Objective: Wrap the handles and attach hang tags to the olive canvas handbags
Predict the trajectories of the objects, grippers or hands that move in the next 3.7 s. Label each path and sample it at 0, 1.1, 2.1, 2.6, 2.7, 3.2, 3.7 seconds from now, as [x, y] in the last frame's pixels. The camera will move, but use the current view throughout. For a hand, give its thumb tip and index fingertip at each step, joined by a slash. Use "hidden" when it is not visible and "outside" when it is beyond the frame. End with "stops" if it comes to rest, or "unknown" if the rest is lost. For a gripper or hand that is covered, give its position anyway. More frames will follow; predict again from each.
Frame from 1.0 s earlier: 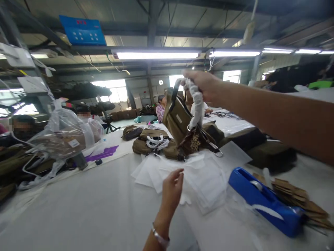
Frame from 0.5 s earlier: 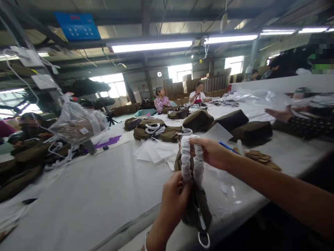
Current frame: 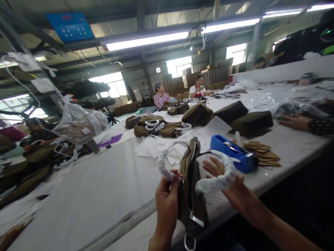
olive canvas handbag with white-wrapped handles: [192, 192] [201, 182] [202, 185] [201, 203] [202, 202] [203, 203] [199, 200]
left hand: [179, 174]/[177, 171] [197, 196]/[199, 196] [182, 179]/[199, 196] [203, 186]/[206, 185] [202, 187]/[204, 184] [204, 196]/[205, 189] [176, 193]/[178, 198]
right hand: [235, 172]/[210, 156] [222, 161]/[220, 158] unknown

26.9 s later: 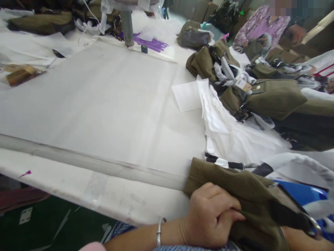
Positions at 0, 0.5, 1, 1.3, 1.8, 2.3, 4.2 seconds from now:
olive canvas handbag with white-wrapped handles: [240, 206] [262, 212] hidden hidden outside outside outside
left hand: [246, 213]/[241, 217] [216, 195]/[218, 194] unknown

